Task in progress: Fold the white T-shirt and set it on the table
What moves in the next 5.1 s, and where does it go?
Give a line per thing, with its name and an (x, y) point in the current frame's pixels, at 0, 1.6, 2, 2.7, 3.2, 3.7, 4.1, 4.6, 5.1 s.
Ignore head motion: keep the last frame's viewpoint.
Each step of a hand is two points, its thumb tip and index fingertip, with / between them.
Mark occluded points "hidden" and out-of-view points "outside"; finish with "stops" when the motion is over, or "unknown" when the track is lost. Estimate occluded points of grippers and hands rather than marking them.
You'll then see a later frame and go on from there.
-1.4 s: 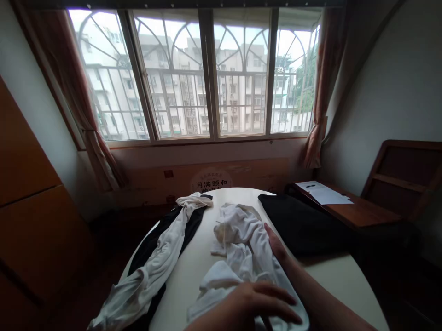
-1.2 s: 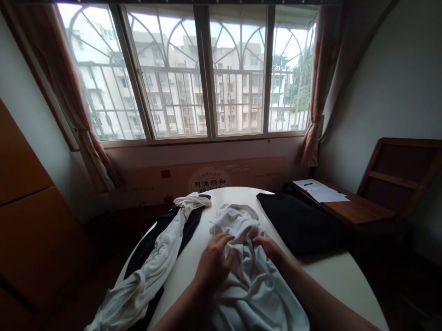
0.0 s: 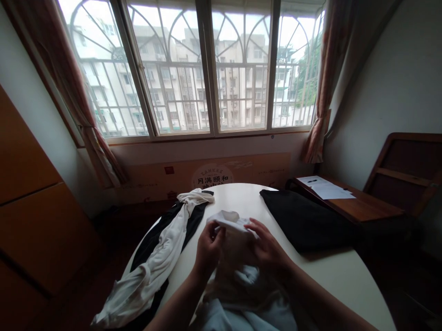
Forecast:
white T-shirt: (238, 271) (265, 271) (261, 280) (256, 284) (252, 276) (253, 298) (251, 299) (251, 288) (252, 301)
left hand: (225, 228)/(224, 228) (175, 210)/(174, 208) (166, 213)/(163, 207) (217, 241)/(220, 241) (211, 228)/(216, 222) (222, 258)/(228, 258) (223, 252)/(226, 257) (216, 230)/(215, 230) (247, 253)/(235, 265)
right hand: (250, 243)/(245, 228) (344, 209)/(336, 208) (356, 207)/(354, 200) (288, 238)/(280, 231) (290, 226)/(281, 213) (289, 271)/(276, 267) (295, 291)/(295, 288) (270, 225)/(275, 233) (258, 271)/(248, 275)

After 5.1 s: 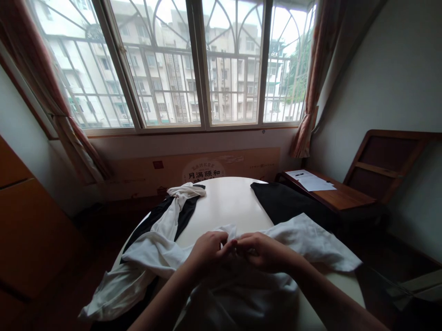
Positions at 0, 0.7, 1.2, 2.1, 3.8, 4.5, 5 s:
white T-shirt: (242, 285) (243, 273) (244, 273) (248, 274) (252, 196) (243, 218) (238, 231)
left hand: (237, 242)/(225, 254) (229, 234)/(232, 229) unknown
right hand: (247, 258)/(238, 262) (253, 246)/(241, 217) (244, 249)/(233, 218) (254, 238)/(258, 234) outside unknown

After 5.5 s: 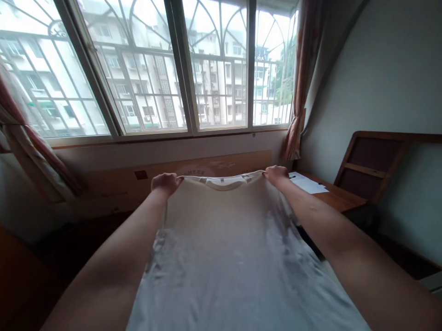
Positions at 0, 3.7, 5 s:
white T-shirt: (231, 257) (242, 249) (244, 247)
left hand: (184, 177)/(175, 181) (218, 205)/(213, 200) (217, 205)/(213, 200)

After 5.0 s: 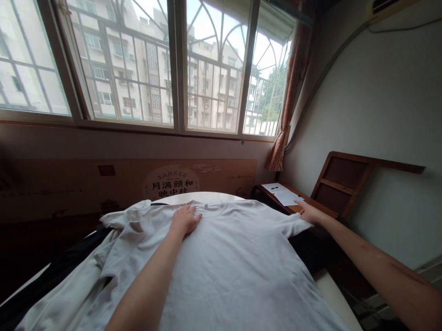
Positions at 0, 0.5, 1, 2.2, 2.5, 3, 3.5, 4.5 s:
white T-shirt: (228, 267) (228, 267) (223, 268) (205, 270) (198, 273) (199, 286) (205, 279) (204, 278)
left hand: (200, 214)/(196, 208) (200, 214)/(195, 207) (200, 214)/(195, 207) (186, 204)/(185, 202) (174, 204)/(180, 203) (144, 210)/(145, 205) (110, 208)/(112, 211) (86, 225)/(76, 243)

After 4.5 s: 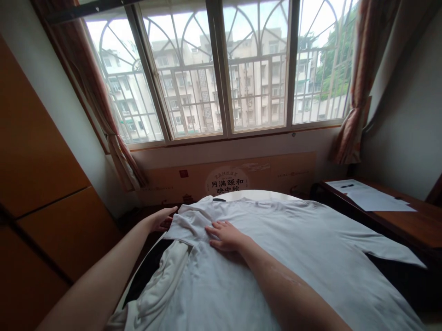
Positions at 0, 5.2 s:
left hand: (181, 207)/(177, 217) (197, 255)/(208, 236)
right hand: (210, 245)/(205, 228) (244, 198)/(240, 197)

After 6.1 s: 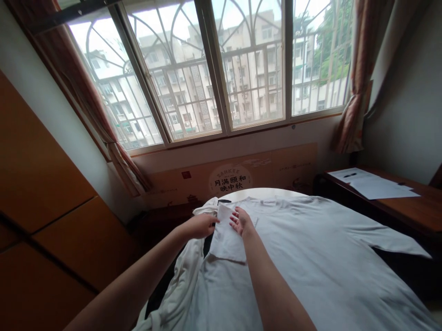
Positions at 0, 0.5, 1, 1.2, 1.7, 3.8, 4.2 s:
white T-shirt: (276, 262) (279, 258) (279, 259) (280, 261) (278, 263) (271, 271) (275, 269)
left hand: (212, 230)/(220, 225) (222, 203)/(218, 205) unknown
right hand: (235, 207)/(235, 207) (230, 210)/(229, 209) (215, 244)/(211, 241) (215, 248)/(210, 244) (259, 206)/(262, 209) (398, 220)/(394, 234) (388, 215)/(379, 227)

